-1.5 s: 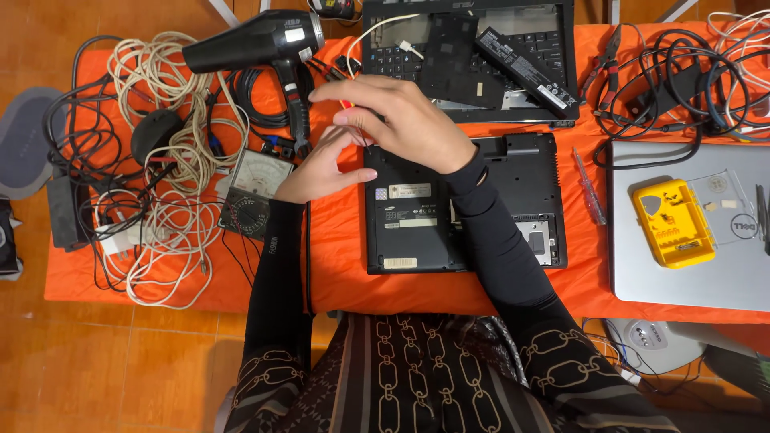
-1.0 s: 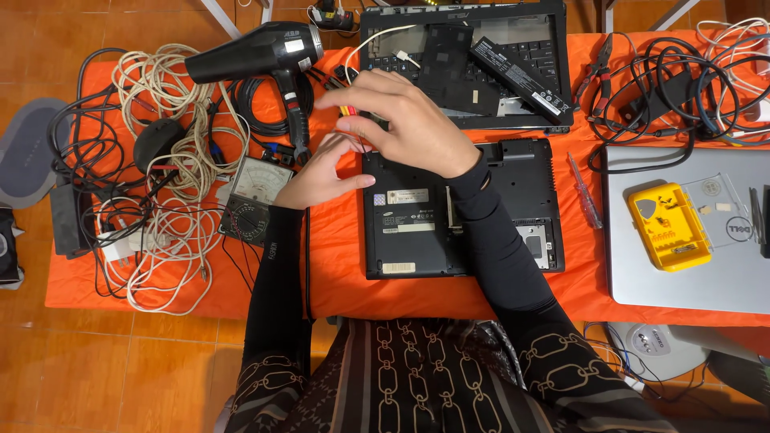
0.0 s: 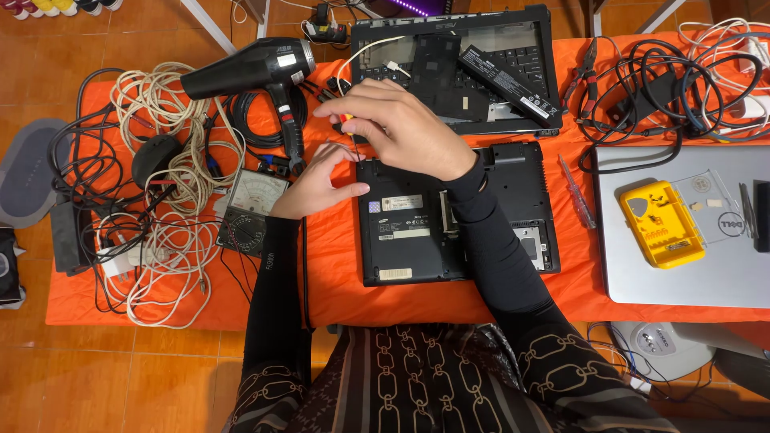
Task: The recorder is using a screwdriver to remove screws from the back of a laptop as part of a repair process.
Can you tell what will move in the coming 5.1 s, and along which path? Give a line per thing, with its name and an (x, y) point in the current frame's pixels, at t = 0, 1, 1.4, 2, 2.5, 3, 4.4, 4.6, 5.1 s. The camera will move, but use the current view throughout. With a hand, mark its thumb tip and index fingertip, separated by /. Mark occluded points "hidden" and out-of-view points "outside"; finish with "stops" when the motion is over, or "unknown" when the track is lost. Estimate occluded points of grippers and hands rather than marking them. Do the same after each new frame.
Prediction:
right hand: (342, 130)/(320, 112) (339, 135)/(318, 116) (339, 140)/(319, 120) (346, 136)/(317, 113) (346, 136)/(317, 113) (341, 145)/(318, 122) (342, 138)/(320, 119) stops

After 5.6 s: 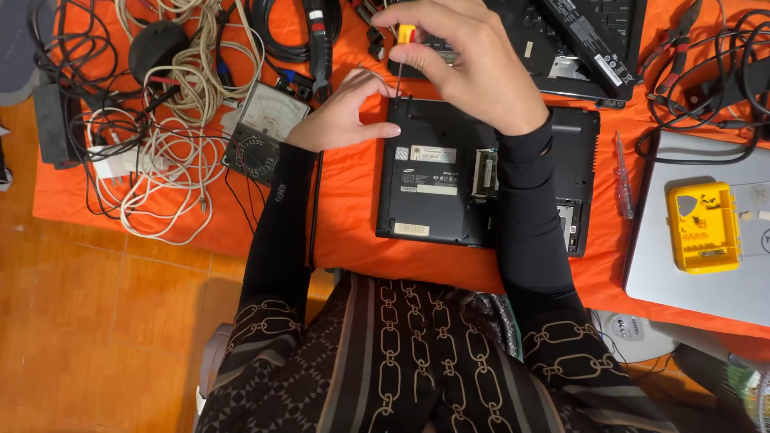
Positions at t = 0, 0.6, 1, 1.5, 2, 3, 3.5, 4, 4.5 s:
yellow and red screwdriver: (403, 53) (390, 72) stops
left hand: (397, 134)/(387, 101) (396, 134)/(396, 94) (400, 136)/(395, 100) (398, 134)/(391, 99) (399, 133)/(395, 99) (400, 132)/(397, 98) (400, 131)/(397, 96) (401, 132)/(400, 94) (400, 131)/(405, 86)
right hand: (397, 55)/(388, 24) (377, 73)/(358, 40) (388, 72)/(366, 45) (393, 61)/(361, 33) (379, 72)/(359, 41) (388, 59)/(359, 31) (377, 69)/(356, 42) (382, 61)/(356, 39) (382, 66)/(353, 46)

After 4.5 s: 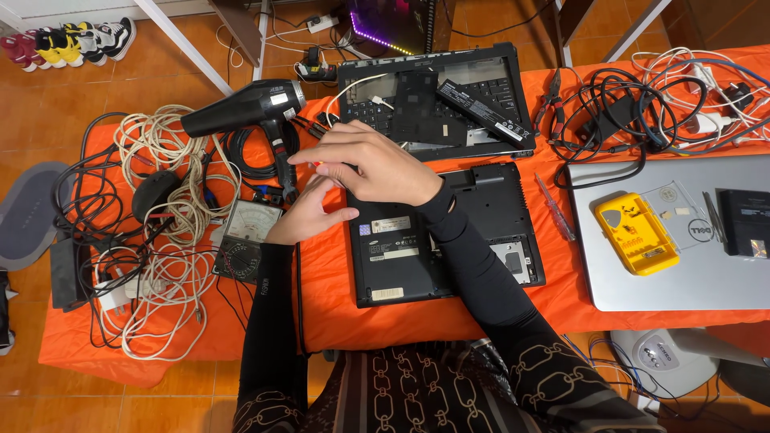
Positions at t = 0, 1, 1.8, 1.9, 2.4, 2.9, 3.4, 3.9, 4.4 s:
right hand: (319, 170)/(294, 162) (316, 177)/(295, 159) (323, 161)/(300, 149) (322, 163)/(302, 149) (322, 168)/(302, 153) (323, 166)/(312, 150) (323, 166)/(307, 148) (321, 168)/(306, 149) (322, 165)/(300, 146)

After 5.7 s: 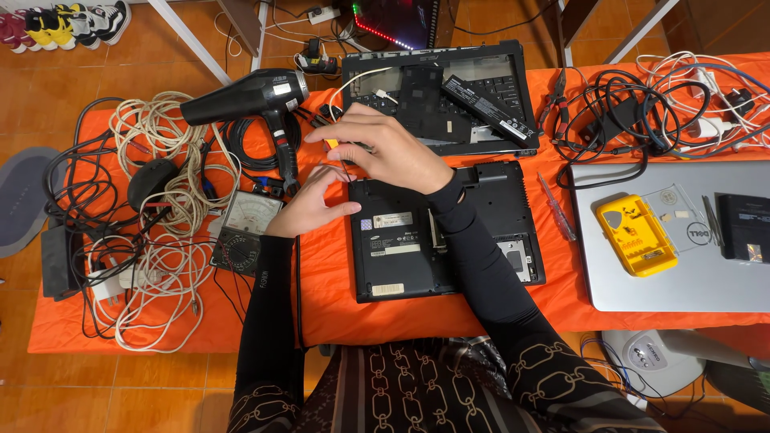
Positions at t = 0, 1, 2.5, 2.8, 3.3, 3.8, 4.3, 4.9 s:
yellow and red screwdriver: (339, 154) (336, 154) (340, 147) (348, 136) (463, 104) (559, 77) (561, 99) (603, 106)
left hand: (358, 209)/(349, 185) (358, 208)/(347, 184) (360, 209)/(350, 183) (359, 207)/(353, 177) (359, 211)/(353, 185) (371, 214)/(351, 187) (391, 211)/(380, 183) (394, 207)/(375, 191)
right hand: (331, 157)/(308, 137) (327, 159)/(316, 138) (332, 148)/(317, 127) (338, 139)/(326, 117) (482, 94)/(501, 91) (595, 109)/(591, 87) (592, 85)/(620, 60) (639, 108)/(674, 66)

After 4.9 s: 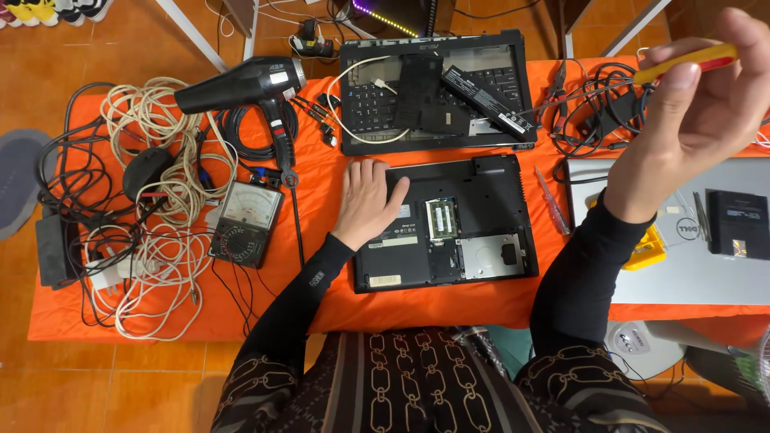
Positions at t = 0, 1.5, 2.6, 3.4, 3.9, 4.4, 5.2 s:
yellow and red screwdriver: (638, 78) (725, 66) (722, 73) (718, 73) (719, 69) (722, 120) (725, 190)
right hand: (677, 80)/(720, 34) outside/(737, 63) (762, 98)/(733, 67) (769, 83)/(732, 63) (767, 85)/(730, 69) (758, 114)/(758, 99) (764, 202)/(747, 191)

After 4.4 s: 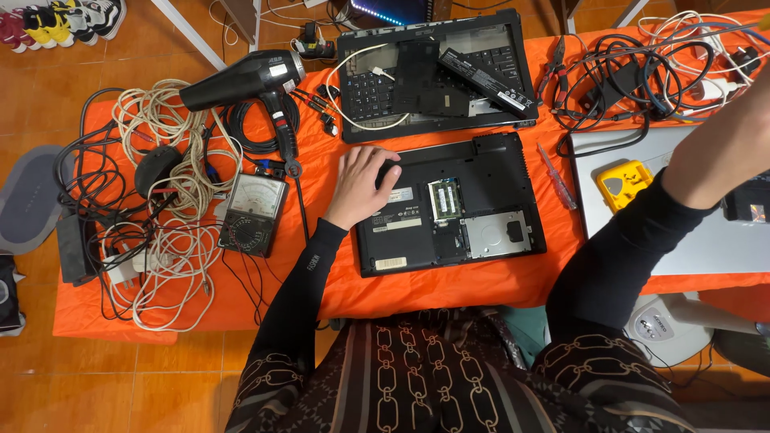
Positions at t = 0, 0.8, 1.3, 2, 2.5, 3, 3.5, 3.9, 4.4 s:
yellow and red screwdriver: (718, 85) (729, 158) (565, 188) (552, 204) outside outside outside outside outside
left hand: (399, 172)/(393, 160) (402, 174)/(393, 166) (399, 174)/(390, 164) (400, 169)/(392, 160) (412, 167)/(405, 156) (419, 170)/(416, 152) (423, 177)/(417, 151) (405, 162)/(406, 144) (403, 163)/(407, 143)
right hand: (759, 80)/(758, 65) outside/(751, 157) (599, 187)/(593, 187) (584, 198)/(576, 199) outside outside outside outside outside

